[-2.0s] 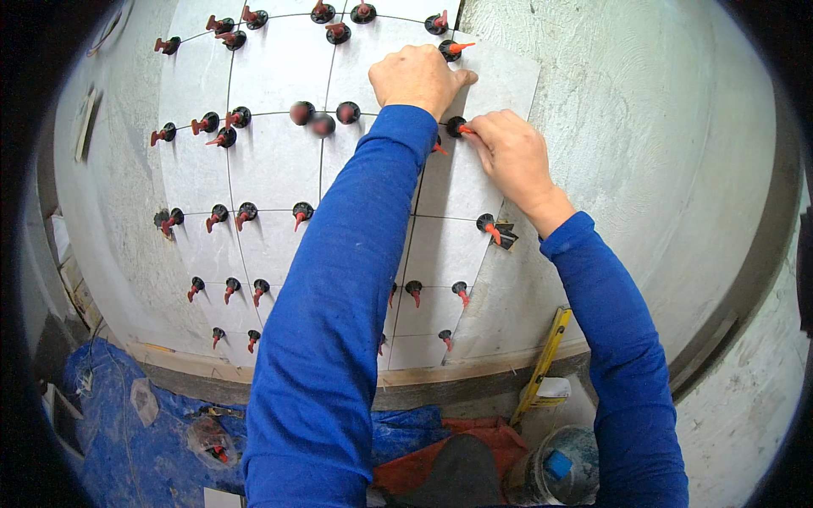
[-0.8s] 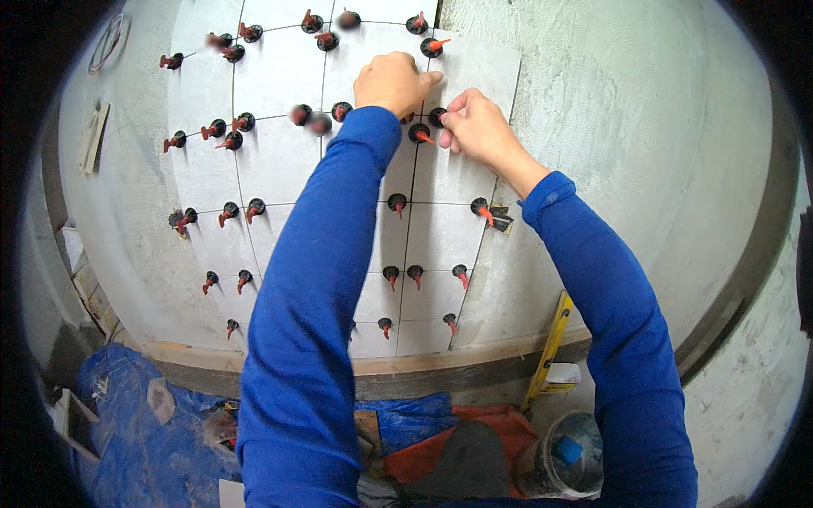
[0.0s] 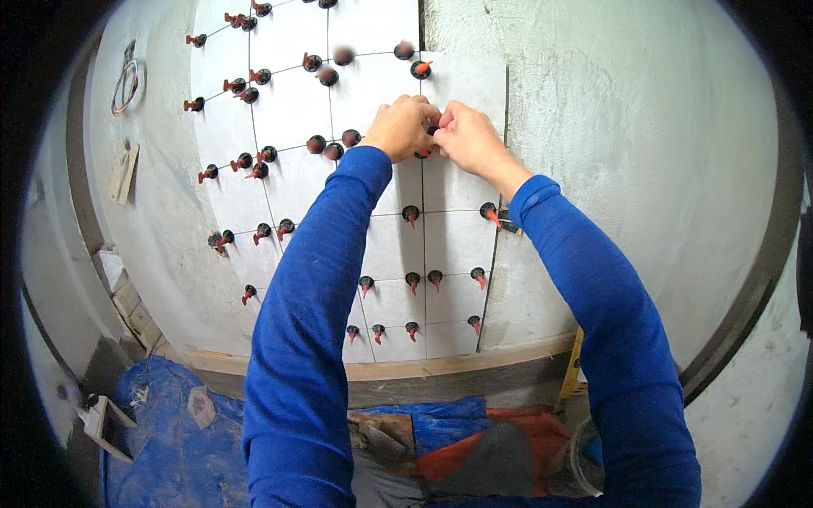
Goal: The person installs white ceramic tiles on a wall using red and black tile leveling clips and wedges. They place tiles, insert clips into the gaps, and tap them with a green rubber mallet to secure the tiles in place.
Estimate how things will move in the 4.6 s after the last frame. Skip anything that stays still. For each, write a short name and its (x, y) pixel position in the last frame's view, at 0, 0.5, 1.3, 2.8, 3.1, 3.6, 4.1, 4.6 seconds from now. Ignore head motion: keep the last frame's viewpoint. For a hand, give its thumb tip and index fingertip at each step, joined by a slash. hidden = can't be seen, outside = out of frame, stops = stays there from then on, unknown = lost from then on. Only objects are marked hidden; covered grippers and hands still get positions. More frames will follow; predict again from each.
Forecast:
right hand: (440, 134)/(445, 126) (451, 146)/(449, 124) (439, 143)/(439, 129) (434, 137)/(431, 125) (437, 147)/(436, 143) (435, 136)/(432, 128) (434, 137)/(438, 132) (430, 140)/(441, 134)

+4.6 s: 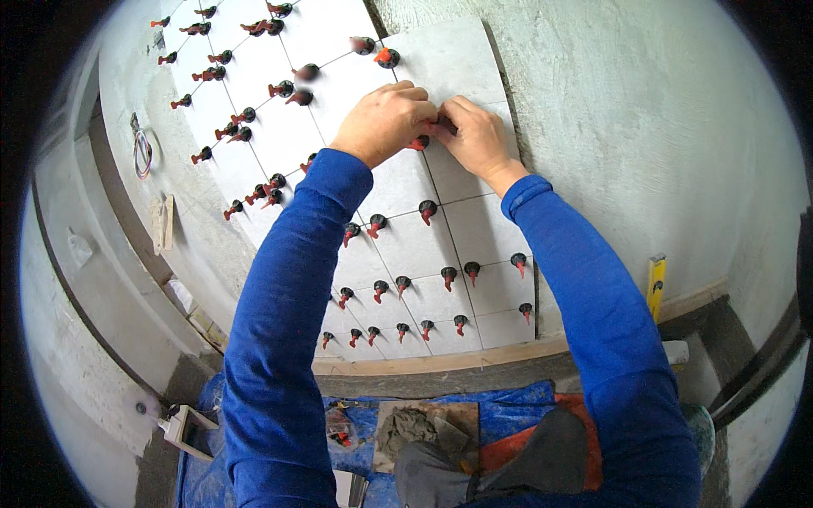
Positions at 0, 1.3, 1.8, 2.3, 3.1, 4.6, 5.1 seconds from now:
left hand: (430, 128)/(429, 115) (409, 93)/(371, 101) (408, 93)/(370, 104) (405, 94)/(365, 105) (408, 94)/(371, 103) (360, 461)/(360, 461) (353, 440)/(351, 441)
right hand: (430, 126)/(440, 116) (498, 58)/(494, 38) (494, 53)/(491, 37) (490, 48)/(491, 36) (490, 42)/(493, 34) unknown

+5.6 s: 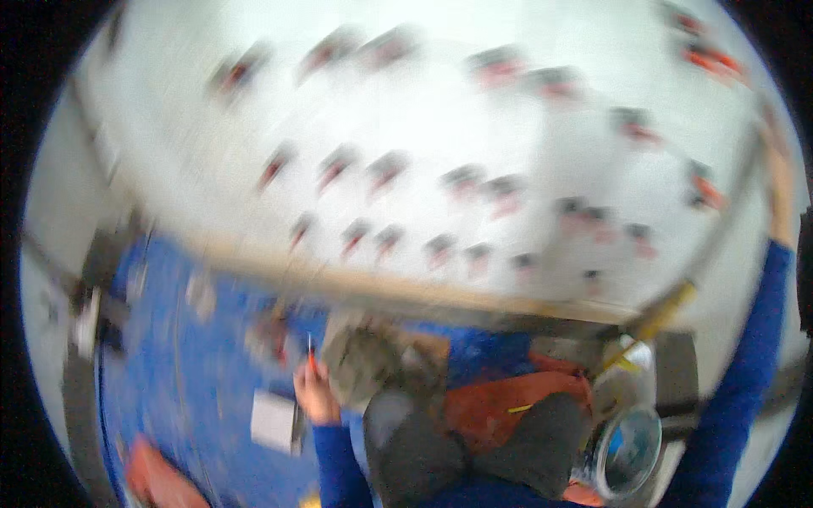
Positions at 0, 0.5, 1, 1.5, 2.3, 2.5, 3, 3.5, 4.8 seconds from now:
red and black tile leveling clip: (311, 362) (757, 251) hidden (757, 134) (742, 115) (743, 112) (740, 107) (738, 110) (733, 112)
left hand: (309, 367)/(311, 368) (687, 285)/(685, 291) unknown
right hand: (760, 125)/(763, 104) (730, 293)/(714, 269) unknown

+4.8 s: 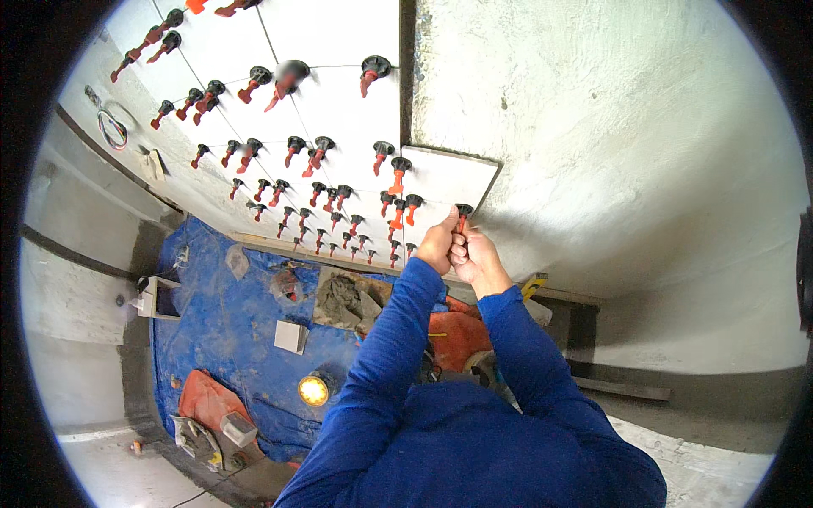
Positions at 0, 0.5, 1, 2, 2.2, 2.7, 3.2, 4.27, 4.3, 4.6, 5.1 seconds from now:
left hand: (454, 208)/(466, 225) (454, 209)/(463, 224) (455, 207)/(459, 224) (405, 275)/(407, 277) (363, 313)/(366, 313) (361, 297)/(363, 296) (326, 329)/(328, 328) (287, 363)/(288, 373) (288, 359)/(287, 369) (316, 348)/(310, 359) (315, 372)/(312, 372)
right hand: (463, 218)/(459, 228) (461, 218)/(457, 229) (460, 216)/(454, 227) (481, 213)/(486, 194) (479, 212)/(484, 193) (484, 207)/(491, 189) (490, 175)/(494, 163) (446, 403)/(452, 403) (446, 421)/(451, 421) (452, 446)/(454, 448) (465, 420)/(470, 415)

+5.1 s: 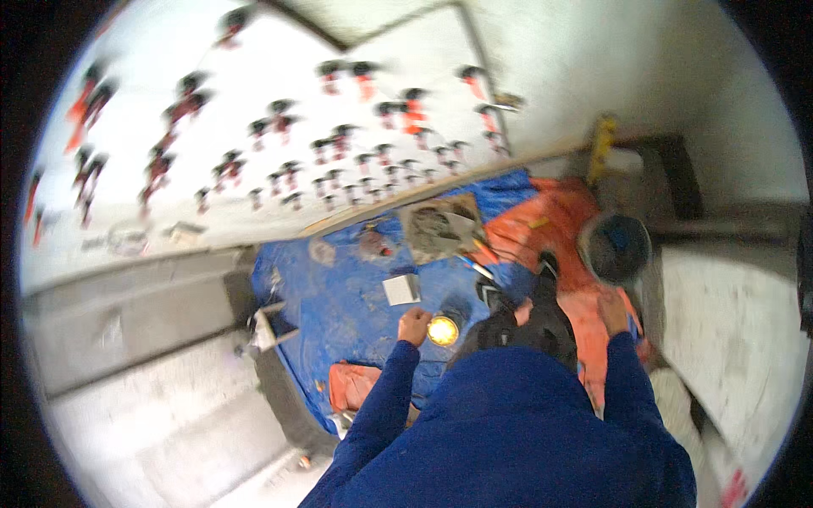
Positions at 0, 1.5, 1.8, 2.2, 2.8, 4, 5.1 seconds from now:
green rubber mallet: (635, 408) (635, 408) (635, 408) (640, 402) (603, 205) (538, 141) (365, 84)
left hand: (427, 315)/(426, 316) (438, 263)/(431, 258) (471, 265)/(464, 261) (421, 292)/(413, 289) (401, 316)/(399, 313) (435, 350)/(436, 352) (441, 342)/(443, 343)
right hand: (597, 305)/(600, 298) (605, 387)/(611, 388) (595, 395)/(609, 395) (605, 385)/(612, 380) (563, 222)/(575, 200) (542, 157)/(534, 142) (489, 149)/(480, 76)

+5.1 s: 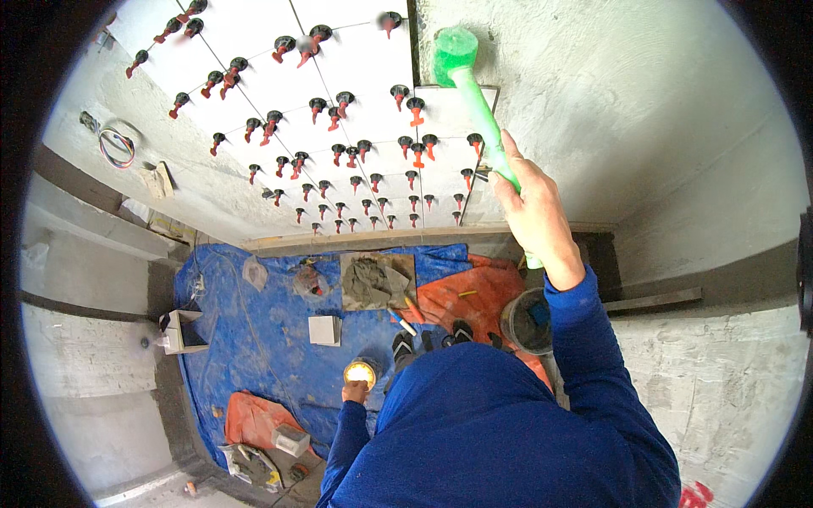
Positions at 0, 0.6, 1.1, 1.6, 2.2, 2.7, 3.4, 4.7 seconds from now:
green rubber mallet: (478, 108) (529, 133) (556, 187) (560, 189) (548, 186) (543, 189) (526, 116) (489, 112)
left hand: (365, 380)/(365, 382) (360, 357)/(358, 359) (461, 145)/(461, 124) (473, 112)/(463, 79) (472, 105)/(468, 72) (481, 108)/(469, 80) (491, 117)/(448, 109) (491, 118)/(451, 115)
right hand: (495, 180)/(505, 136) (514, 198)/(529, 163) (508, 207)/(516, 186) (500, 206)/(509, 187) (492, 197)/(496, 179) (524, 220)/(531, 200) (543, 164)/(544, 127) (512, 149)/(508, 114)

